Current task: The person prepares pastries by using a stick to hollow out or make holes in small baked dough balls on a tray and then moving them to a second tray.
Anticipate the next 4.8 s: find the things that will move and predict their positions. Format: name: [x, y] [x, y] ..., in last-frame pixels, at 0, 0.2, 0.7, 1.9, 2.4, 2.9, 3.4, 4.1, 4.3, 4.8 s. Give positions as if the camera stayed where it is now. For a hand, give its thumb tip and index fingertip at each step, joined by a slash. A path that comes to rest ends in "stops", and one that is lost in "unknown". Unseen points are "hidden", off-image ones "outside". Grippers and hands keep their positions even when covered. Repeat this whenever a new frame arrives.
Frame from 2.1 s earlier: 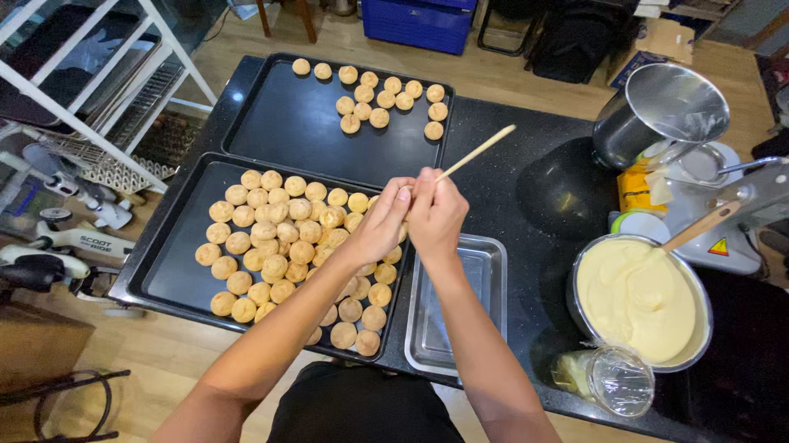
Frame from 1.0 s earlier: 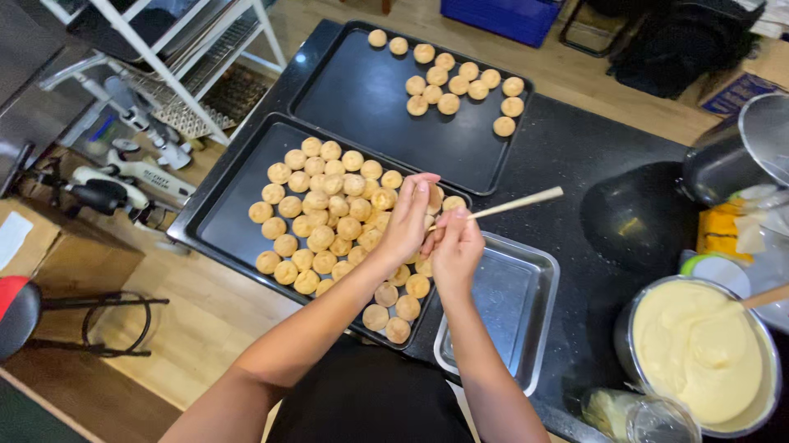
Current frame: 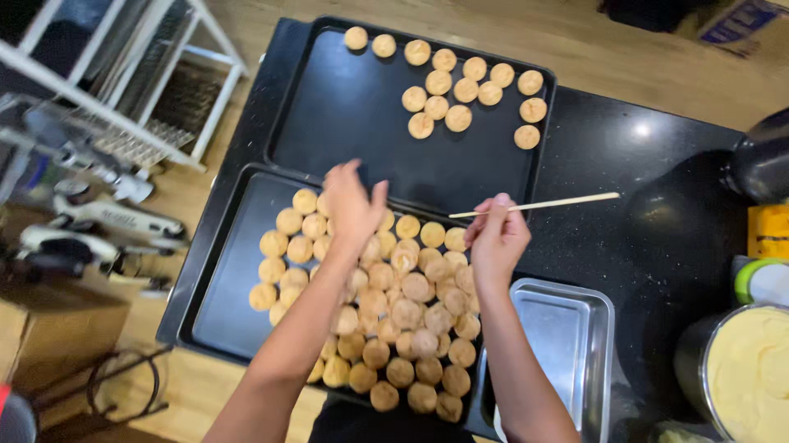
wooden stick: [534, 206] [567, 202] [580, 224] [648, 247] [636, 253] [674, 315] [586, 304] [549, 254] [519, 246] [475, 300]
round baked pastry puff: [414, 98] [414, 98] [407, 117] [557, 276] [547, 279] [513, 270] [499, 271] [258, 315] [268, 350] [268, 350]
round baked pastry puff: [420, 126] hidden hidden [535, 308] [524, 307] [500, 292] [490, 292] [467, 291] [439, 290] [412, 280]
left hand: [383, 183]/[355, 161] [439, 147]/[413, 95] [427, 130]/[416, 111] [522, 240]/[548, 232] [513, 243]/[539, 237] [475, 233]/[505, 225] [462, 237]/[482, 221] [264, 300]/[238, 301] [298, 298]/[279, 295] [387, 255]/[418, 269]
right hand: [503, 196]/[480, 213] [532, 190]/[507, 207] [547, 213]/[521, 225] [590, 235]/[559, 249] [583, 241]/[556, 257] [623, 288]/[591, 299] [530, 289]/[510, 299] [515, 251]/[494, 273] [483, 251]/[466, 269] [434, 294]/[426, 292]

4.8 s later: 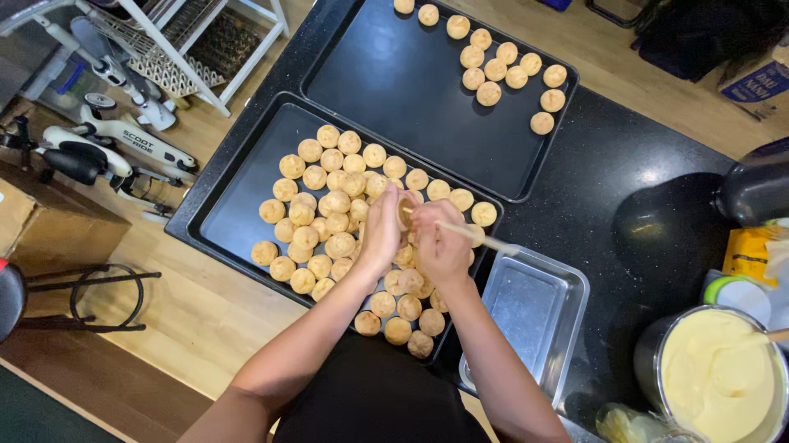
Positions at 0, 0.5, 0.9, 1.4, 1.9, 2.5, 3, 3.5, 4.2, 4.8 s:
wooden stick: [459, 229] [467, 205] [432, 209] [424, 191] [418, 203] [418, 158] [543, 124] [546, 144] [609, 154] [661, 238]
round baked pastry puff: [407, 209] [399, 217] [382, 221] [373, 228] [364, 230] hidden hidden hidden hidden hidden
round baked pastry puff: [403, 5] [403, 5] [403, 5] [403, 5] [403, 5] [403, 5] [403, 5] [414, 6] [500, 168] [551, 269]
round baked pastry puff: [428, 15] [428, 15] [428, 15] [428, 15] [428, 15] [428, 15] [428, 15] [430, 13] [515, 131] [569, 237]
left hand: [389, 186]/[414, 208] [407, 202]/[406, 209] [365, 199]/[387, 212] [360, 202]/[379, 214] [345, 206]/[365, 216] [265, 202]/[245, 207] [412, 41]/outside [440, 33]/[437, 11] [493, 113]/[527, 123] [545, 204]/[566, 215]
right hand: [424, 214]/[418, 217] [422, 205]/[413, 223] [399, 209]/[392, 217] [390, 199]/[381, 217] [382, 208]/[373, 222] [388, 158]/[377, 175] [513, 114]/[494, 130] [520, 135]/[501, 148] [542, 130]/[522, 140] [613, 226]/[588, 235]

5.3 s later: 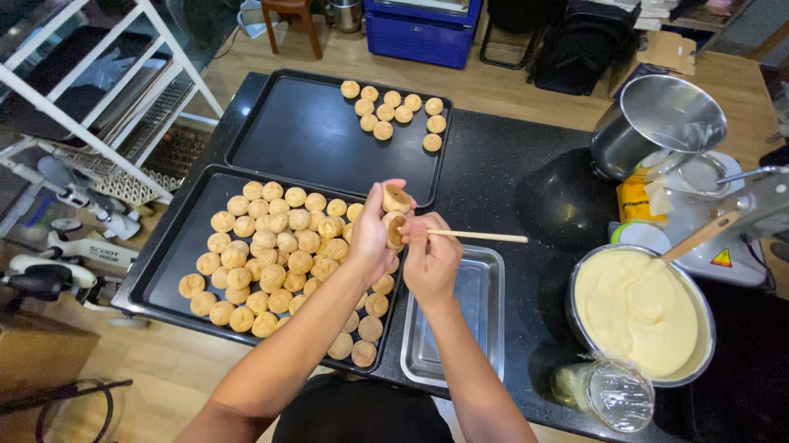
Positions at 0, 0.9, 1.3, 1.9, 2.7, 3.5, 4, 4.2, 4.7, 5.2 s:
wooden stick: [465, 235] [393, 222] [391, 210] [440, 176] [474, 209] [465, 177] [449, 219] [450, 234] [401, 225] [413, 217]
round baked pastry puff: [394, 229] [334, 235] [330, 244] hidden hidden hidden hidden hidden hidden hidden
round baked pastry puff: [394, 198] [324, 211] [322, 221] hidden hidden hidden hidden hidden hidden hidden
round baked pastry puff: [369, 122] [369, 122] [369, 122] [369, 122] [400, 146] [408, 192] [390, 194] [372, 191] [356, 219] hidden
round baked pastry puff: [383, 130] [383, 130] [383, 130] [383, 130] hidden [404, 224] [385, 230] [377, 228] [364, 248] hidden
left hand: [375, 184]/[404, 183] [316, 204]/[338, 207] [316, 218]/[324, 222] [366, 185]/[358, 163] [402, 138]/[405, 129] [399, 185]/[411, 176] [364, 183]/[386, 182] [350, 184]/[370, 183] [338, 213]/[349, 211] [250, 238]/[243, 231]
right hand: [415, 219]/[407, 228] [354, 221]/[347, 232] [365, 215]/[357, 232] [418, 172]/[405, 189] [452, 200]/[436, 213] [426, 175]/[422, 185] [401, 216]/[395, 230] [399, 218]/[386, 231] [373, 230]/[370, 234] [381, 219]/[376, 235]

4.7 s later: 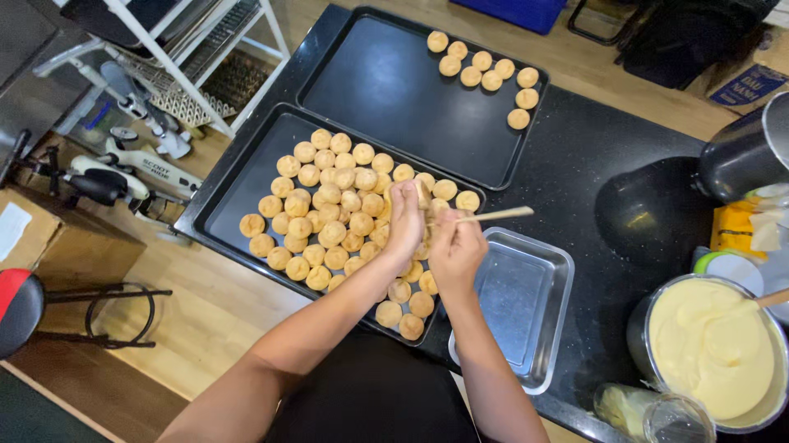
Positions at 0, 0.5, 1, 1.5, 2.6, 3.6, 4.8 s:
wooden stick: [481, 217] [492, 209] [486, 157] [518, 150] [547, 155] [623, 250] [522, 247]
round baked pastry puff: [450, 65] [450, 65] [450, 65] [450, 65] [466, 148] [487, 201] hidden
round baked pastry puff: [471, 76] [471, 76] [471, 76] [471, 76] [452, 188] [482, 233] hidden
left hand: [407, 185]/[416, 184] [312, 193]/[304, 184] [268, 178]/[241, 170] [464, 98]/[473, 63] [457, 129]/[490, 137] [473, 181]/[499, 188] [400, 222]/[392, 207]
right hand: [450, 215]/[444, 218] [456, 203]/[446, 218] [456, 154]/[442, 171] [493, 141]/[475, 153] [491, 140]/[479, 156] [572, 220]/[548, 232] [488, 238]/[471, 254]

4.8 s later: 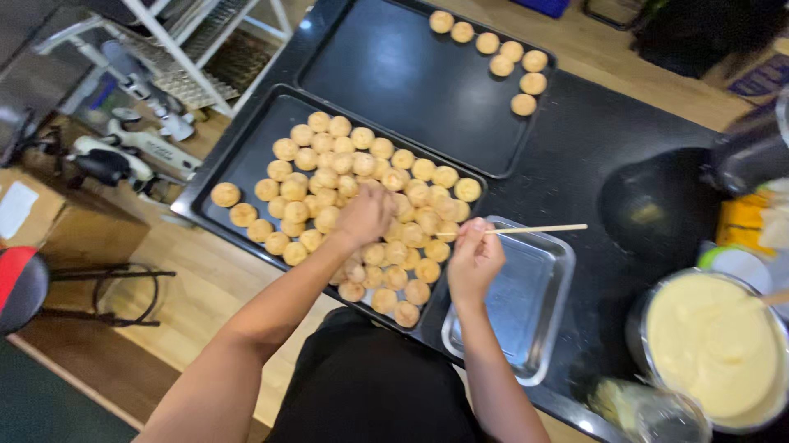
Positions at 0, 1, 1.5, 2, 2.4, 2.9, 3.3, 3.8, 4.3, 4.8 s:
wooden stick: [512, 230] [512, 112] [554, 195] [558, 136] [590, 192] [585, 246] [568, 244] [581, 237] [523, 250] [499, 238]
round baked pastry puff: [441, 21] [441, 21] [449, 38] [441, 137] [469, 209] [484, 254] [482, 250] [470, 243] [447, 234] [420, 234]
round baked pastry puff: [462, 32] [462, 32] [467, 44] [458, 107] [496, 175] [507, 221] [507, 216] [493, 211] [461, 202] [422, 202]
left hand: [394, 204]/[386, 190] [415, 59]/[415, 21] [474, 57]/[474, 36] [445, 82]/[477, 104] [483, 150]/[514, 173] [508, 198]/[522, 225] [503, 195]/[527, 207] [484, 187]/[511, 210] [444, 183]/[478, 193] [405, 187]/[438, 194]
right hand: [478, 221]/[461, 236] [486, 102]/[467, 114] [531, 181]/[509, 190] [515, 108]/[495, 120] [532, 164]/[513, 178] [539, 223]/[522, 227] [525, 218]/[513, 223] [528, 214]/[512, 220] [477, 232]/[467, 244] [456, 223]/[438, 235]

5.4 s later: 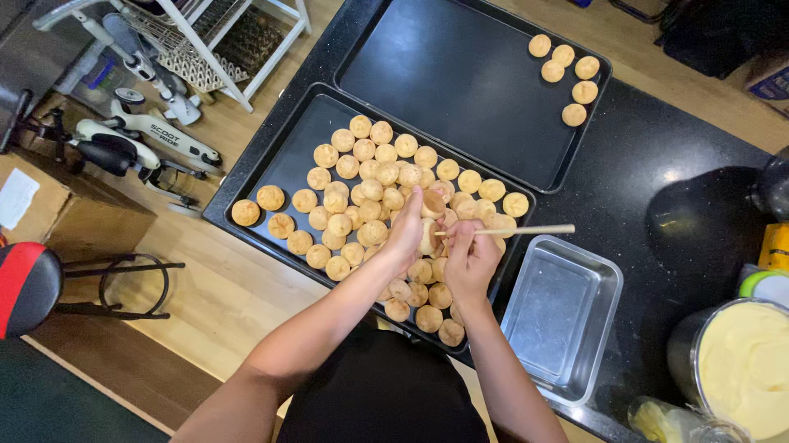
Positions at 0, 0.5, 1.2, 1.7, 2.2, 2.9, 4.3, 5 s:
wooden stick: [505, 231] [473, 209] [531, 210] [588, 229] [669, 273] [641, 219] [770, 283] [672, 319]
round baked pastry puff: [430, 235] [416, 222] hidden hidden hidden hidden hidden hidden
round baked pastry puff: [432, 203] [422, 187] hidden hidden hidden hidden hidden hidden
round baked pastry puff: [539, 46] [539, 46] [539, 46] [539, 46] [541, 37] [521, 105] [638, 266] [564, 239]
round baked pastry puff: [552, 70] [552, 70] [552, 70] [552, 70] [552, 70] hidden [628, 301] [555, 281]
left hand: [414, 188]/[440, 197] [403, 175]/[428, 179] [304, 155]/[289, 142] [447, 188]/[440, 176] [555, 88]/[561, 31] [535, 118]/[534, 101] [639, 258]/[647, 263] [551, 215]/[582, 224]
right hand: [464, 221]/[450, 234] [429, 210]/[422, 223] [500, 201]/[482, 216] [558, 211]/[533, 223] [639, 248]/[607, 254] [615, 202]/[587, 207] [700, 266]/[662, 275] [623, 294]/[599, 298]

